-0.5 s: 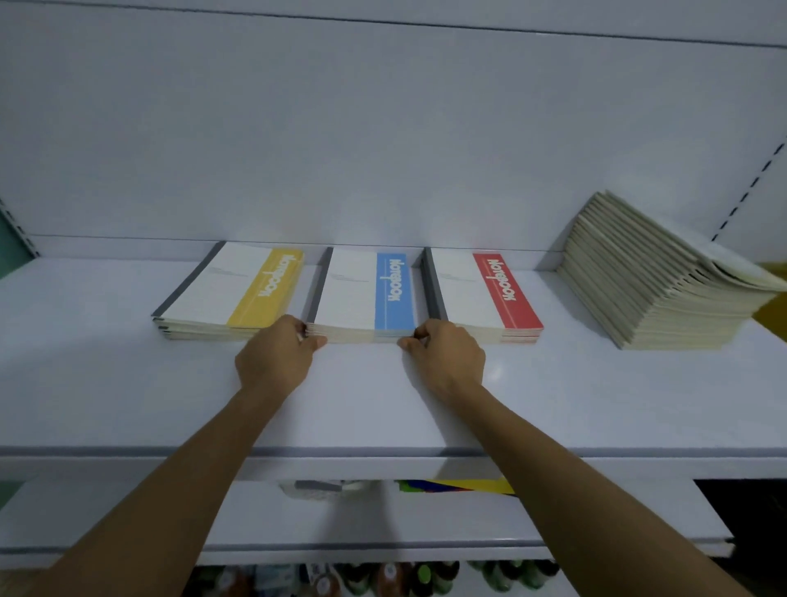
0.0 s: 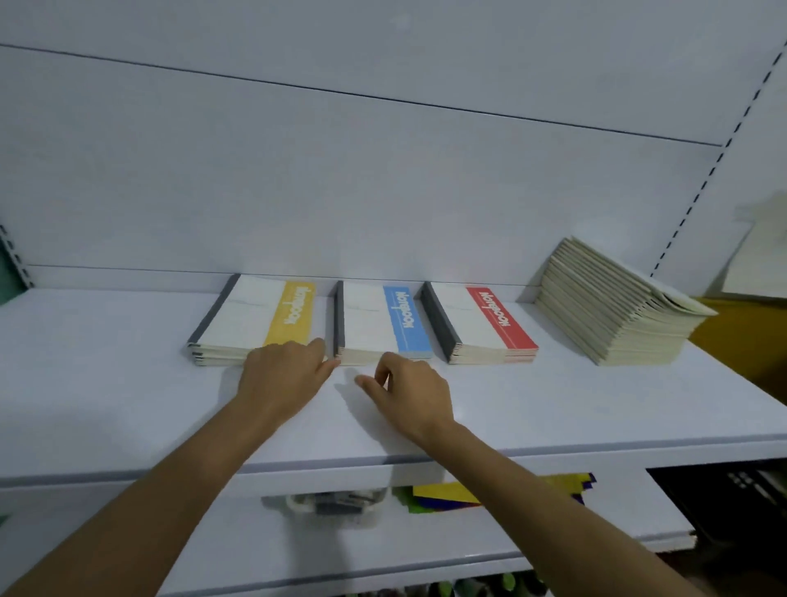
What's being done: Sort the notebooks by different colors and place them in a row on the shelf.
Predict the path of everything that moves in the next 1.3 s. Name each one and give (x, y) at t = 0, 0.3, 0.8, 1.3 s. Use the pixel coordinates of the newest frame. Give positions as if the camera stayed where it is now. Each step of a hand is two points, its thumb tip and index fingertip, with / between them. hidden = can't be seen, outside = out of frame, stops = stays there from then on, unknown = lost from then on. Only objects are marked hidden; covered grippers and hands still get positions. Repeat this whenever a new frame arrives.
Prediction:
left hand: (338, 353)/(313, 354) (196, 357)/(156, 358) (217, 354)/(185, 352) (213, 344)/(180, 356)
right hand: (356, 373)/(379, 384) (282, 360)/(323, 345) (281, 353)/(306, 360) (276, 348)/(309, 348)

